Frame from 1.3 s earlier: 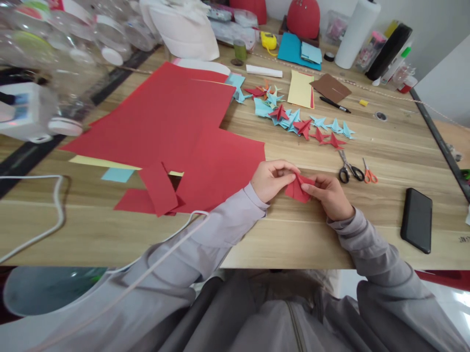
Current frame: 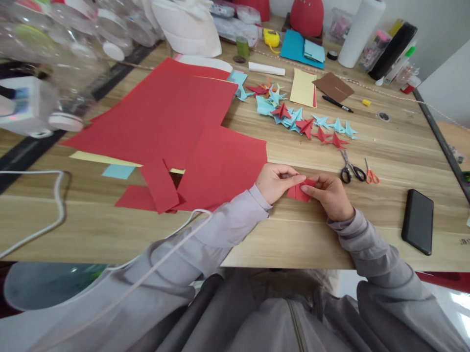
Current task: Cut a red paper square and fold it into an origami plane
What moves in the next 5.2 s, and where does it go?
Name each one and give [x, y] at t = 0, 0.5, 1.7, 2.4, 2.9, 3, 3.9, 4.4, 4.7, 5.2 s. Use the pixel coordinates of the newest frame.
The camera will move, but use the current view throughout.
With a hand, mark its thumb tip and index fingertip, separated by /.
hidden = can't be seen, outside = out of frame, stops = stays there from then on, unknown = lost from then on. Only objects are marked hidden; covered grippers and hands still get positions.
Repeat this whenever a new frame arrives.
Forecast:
small folded red paper square: [300, 189] [300, 187] [300, 187] [301, 187] [310, 189] [309, 190] [314, 191] [313, 178] [315, 180] [318, 179]
left hand: [310, 178]/[302, 181] [302, 164]/[300, 178] [308, 180]/[301, 184] [306, 172]/[304, 182] [310, 187]/[305, 192] [308, 188]/[305, 193] [313, 191]/[311, 195] [310, 180]/[304, 186] [312, 184]/[305, 191] [315, 190]/[307, 193]
right hand: [299, 188]/[303, 186] [300, 188]/[304, 185] [301, 185]/[309, 192] [305, 186]/[313, 191] [309, 178]/[311, 182] [304, 182]/[309, 186] [314, 176]/[318, 188] [308, 182]/[312, 181] [306, 180]/[310, 184] [313, 172]/[314, 181]

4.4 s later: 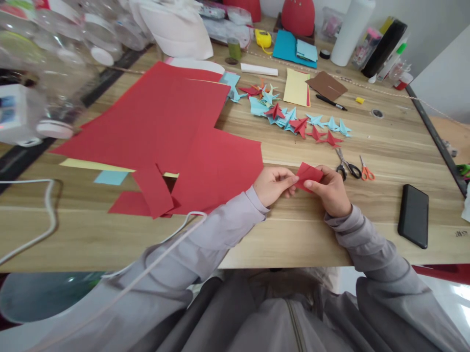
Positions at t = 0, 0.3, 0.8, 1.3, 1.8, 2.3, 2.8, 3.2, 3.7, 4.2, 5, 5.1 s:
small folded red paper square: [308, 177] [310, 179] [313, 178] [305, 163] [306, 173] [307, 175] [308, 164] [305, 174] [303, 175] [301, 174] [298, 170] [299, 170]
left hand: [305, 179]/[299, 186] [307, 183]/[301, 190] [310, 189]/[303, 192] [311, 171]/[303, 179] [310, 180]/[301, 189] [312, 178]/[299, 192] [308, 172]/[300, 184] [308, 173]/[301, 178] [304, 168]/[294, 173] stops
right hand: [303, 181]/[308, 180] [301, 179]/[306, 183] [307, 171]/[310, 180] [301, 162]/[301, 168] [301, 161]/[302, 174] [308, 158]/[306, 172] [316, 155]/[309, 173] [309, 164]/[310, 180] [308, 162]/[307, 181] [307, 161]/[309, 181] [291, 179]/[290, 184] [291, 179]/[289, 183]

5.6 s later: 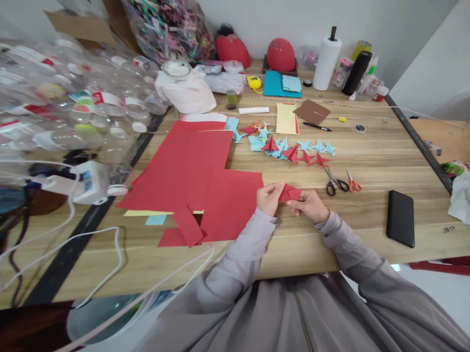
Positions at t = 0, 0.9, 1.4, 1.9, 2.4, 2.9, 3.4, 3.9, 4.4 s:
small folded red paper square: [289, 194] [294, 195] [293, 196] [294, 197] [295, 196] [294, 197] [295, 200] [297, 204] [293, 201]
left hand: [287, 183]/[286, 190] [293, 192]/[291, 184] [291, 191]/[289, 186] [292, 192]/[289, 188] [296, 192]/[293, 190] [297, 193]/[293, 192] [296, 192]/[294, 195] [296, 196]/[293, 199] [295, 193]/[290, 195]
right hand: [286, 203]/[288, 204] [296, 190]/[295, 190] [296, 192]/[296, 189] [297, 192]/[297, 190] [298, 190]/[297, 187] [296, 190]/[297, 195] [295, 192]/[297, 195] [299, 194]/[301, 198] [295, 193]/[295, 198]

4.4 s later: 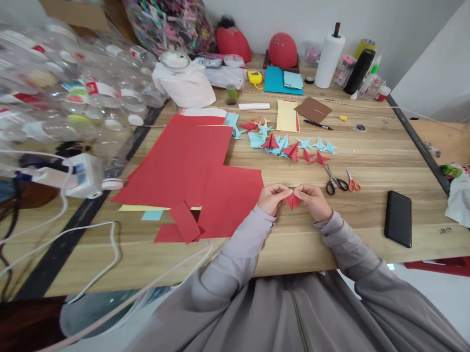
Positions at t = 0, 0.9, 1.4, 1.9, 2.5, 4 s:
left hand: [294, 191]/[289, 193] [295, 195]/[293, 195] [295, 194]/[294, 195] [294, 192]/[292, 192] [302, 200]/[299, 187] [295, 190]/[292, 186]
right hand: [294, 191]/[294, 196] [299, 193]/[300, 196] [301, 191]/[305, 195] [301, 188]/[305, 194] [299, 183]/[301, 190] [295, 192]/[296, 186]

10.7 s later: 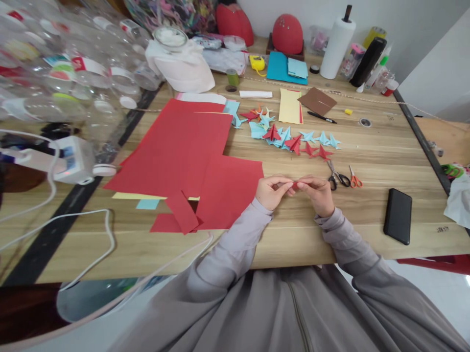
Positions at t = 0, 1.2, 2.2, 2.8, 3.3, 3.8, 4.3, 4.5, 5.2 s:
small folded red paper square: [295, 187] [296, 191] [297, 178] [297, 178] [295, 177] [298, 175] stops
left hand: [297, 183]/[294, 185] [298, 188]/[295, 182] [300, 189]/[298, 180] [296, 189]/[295, 179] [295, 185]/[294, 181] [297, 186]/[295, 183] [298, 185]/[292, 185] [299, 184]/[293, 186] [298, 182]/[283, 186]

